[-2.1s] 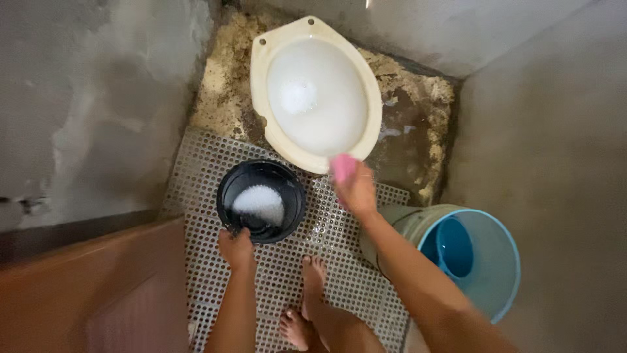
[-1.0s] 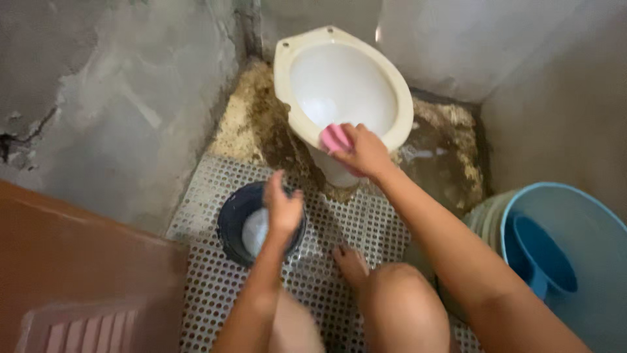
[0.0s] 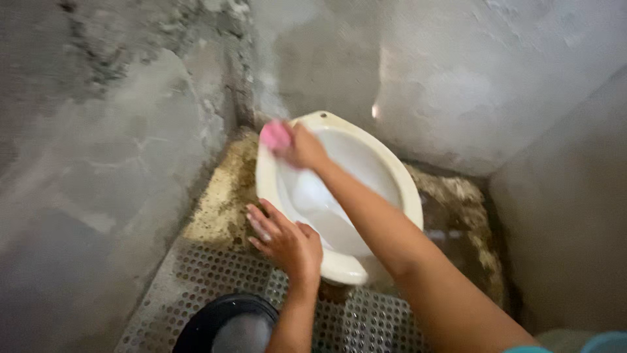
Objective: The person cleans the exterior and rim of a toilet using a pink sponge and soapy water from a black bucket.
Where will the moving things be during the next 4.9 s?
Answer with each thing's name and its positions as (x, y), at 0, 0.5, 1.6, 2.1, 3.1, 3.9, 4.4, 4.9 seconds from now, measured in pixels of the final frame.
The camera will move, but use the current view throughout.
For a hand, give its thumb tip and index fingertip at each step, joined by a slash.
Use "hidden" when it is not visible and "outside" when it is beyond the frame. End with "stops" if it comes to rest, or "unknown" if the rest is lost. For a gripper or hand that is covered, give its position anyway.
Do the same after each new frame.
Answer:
pink sponge: (275, 136) hidden (265, 124) (294, 109) (254, 152) (309, 109) (334, 98) (262, 153)
left hand: (297, 222)/(258, 200) (301, 237)/(265, 216) (292, 222)/(251, 198) (290, 222)/(242, 207) (289, 219)/(244, 206) (291, 221)/(248, 206) (291, 220)/(246, 204) (285, 215)/(242, 204)
right hand: (273, 149)/(285, 125) (184, 134)/(180, 128) (268, 127)/(278, 120) (278, 133)/(287, 122) (260, 166)/(267, 147) (296, 129)/(310, 126) (306, 115)/(326, 111) (266, 164)/(276, 137)

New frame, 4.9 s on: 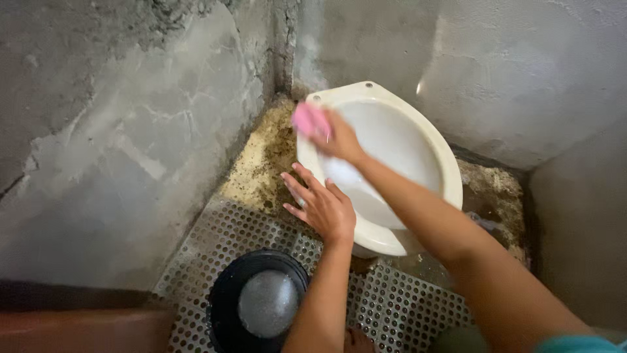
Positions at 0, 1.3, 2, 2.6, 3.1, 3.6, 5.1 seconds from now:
pink sponge: (311, 121) (290, 91) (357, 77) (314, 109) (320, 111) (390, 88) (317, 158)
left hand: (330, 182)/(292, 165) (339, 186)/(293, 162) (348, 184)/(295, 164) (339, 181)/(296, 163) (339, 183)/(294, 166) (342, 183)/(293, 166) (335, 195)/(299, 174)
right hand: (313, 131)/(325, 106) (300, 95)/(311, 96) (344, 86)/(355, 83) (318, 120)/(330, 101) (319, 124)/(334, 117) (378, 99)/(395, 89) (326, 177)/(320, 148)

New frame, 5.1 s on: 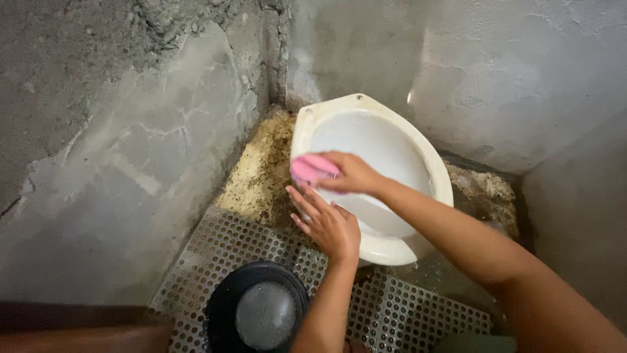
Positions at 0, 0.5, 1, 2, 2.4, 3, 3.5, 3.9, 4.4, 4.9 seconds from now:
pink sponge: (313, 169) (313, 109) (339, 105) (327, 94) (431, 192) (370, 224) (406, 241) (388, 232) (389, 241) (354, 217)
left hand: (331, 205)/(295, 186) (330, 205)/(293, 188) (332, 202)/(291, 185) (334, 200)/(296, 179) (329, 202)/(293, 182) (351, 211)/(345, 203) (408, 265)/(394, 232) (390, 242)/(371, 226) (391, 256)/(366, 232) (355, 233)/(333, 209)
right hand: (322, 187)/(316, 158) (310, 126)/(321, 125) (327, 121)/(350, 109) (322, 109)/(332, 112) (435, 206)/(424, 178) (361, 246)/(387, 211) (422, 221)/(448, 207) (417, 221)/(457, 216) (418, 225)/(453, 208) (418, 227)/(449, 210)

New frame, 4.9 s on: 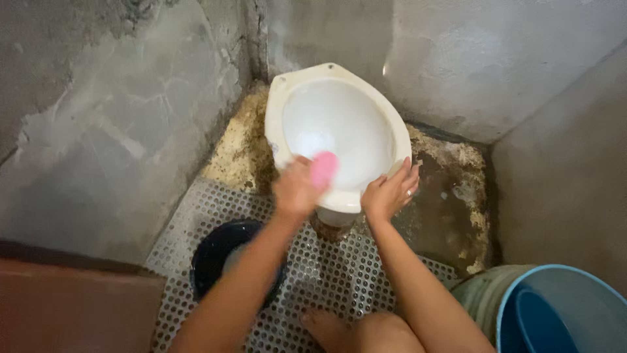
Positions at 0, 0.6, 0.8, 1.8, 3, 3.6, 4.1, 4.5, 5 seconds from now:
pink sponge: (323, 169) (296, 157) (318, 163) (327, 181) (301, 157) (270, 109) (274, 105) (356, 66) (385, 94)
left hand: (325, 182)/(304, 162) (305, 168)/(283, 156) (320, 170)/(303, 168) (333, 195)/(310, 180) (308, 166)/(281, 153) (278, 123)/(253, 104) (281, 119)/(259, 89) (353, 74)/(341, 62) (378, 102)/(369, 86)
right hand: (383, 177)/(409, 159) (384, 181)/(401, 151) (382, 182)/(401, 150) (381, 181)/(396, 149) (380, 180)/(392, 150) (380, 178)/(390, 147) (379, 176)/(389, 146) (379, 172)/(386, 143) (381, 176)/(382, 159)

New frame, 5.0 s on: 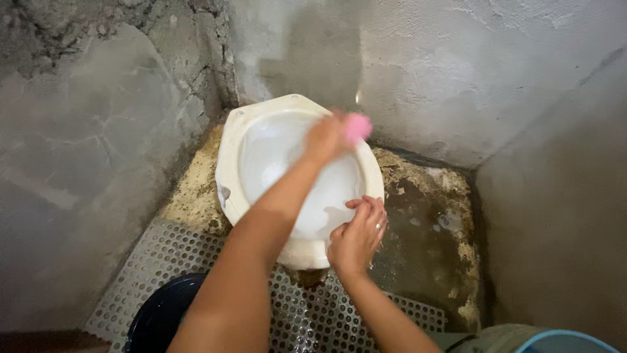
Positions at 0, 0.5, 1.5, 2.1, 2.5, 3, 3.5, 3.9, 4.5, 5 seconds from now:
pink sponge: (357, 128) (320, 102) (320, 109) (381, 152) (401, 174) (348, 112) (242, 95) (278, 211) (291, 221) (274, 238)
left hand: (349, 137)/(339, 120) (323, 115)/(308, 112) (321, 120)/(304, 106) (372, 155)/(358, 138) (388, 175)/(380, 158) (347, 114)/(335, 111) (252, 110)/(228, 106) (272, 222)/(255, 204) (300, 237)/(277, 216) (238, 254)/(223, 237)
right hand: (351, 227)/(351, 207) (350, 227)/(349, 209) (349, 229)/(348, 209) (349, 227)/(350, 208) (352, 223)/(352, 208) (351, 225)/(351, 209) (350, 229)/(350, 213) (352, 229)/(353, 212) (353, 219)/(353, 205) (275, 261)/(289, 229)

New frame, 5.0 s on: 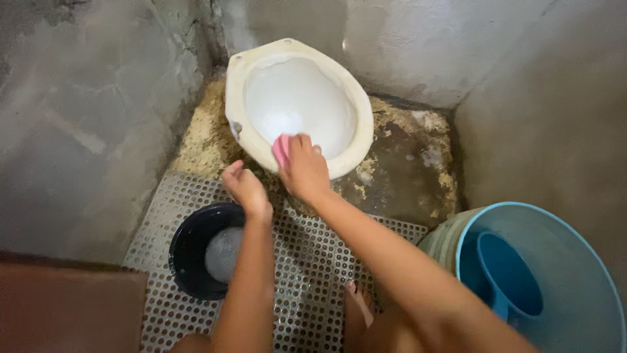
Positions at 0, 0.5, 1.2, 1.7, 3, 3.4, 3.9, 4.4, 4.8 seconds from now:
pink sponge: (282, 150) (339, 138) (266, 44) (260, 62) (258, 37) (242, 58) (243, 64) (297, 29) (266, 44)
left hand: (254, 167)/(240, 157) (289, 146)/(273, 112) (289, 137)/(260, 106) (280, 132)/(250, 102) (282, 134)/(254, 103) (278, 132)/(252, 101) (280, 131)/(252, 101) stops
right hand: (285, 168)/(294, 143) (338, 157)/(350, 132) (260, 60)/(277, 41) (260, 73)/(272, 60) (252, 48)/(263, 37) (244, 72)/(250, 59) (244, 76)/(261, 68) (291, 40)/(301, 30) (265, 57)/(277, 54)

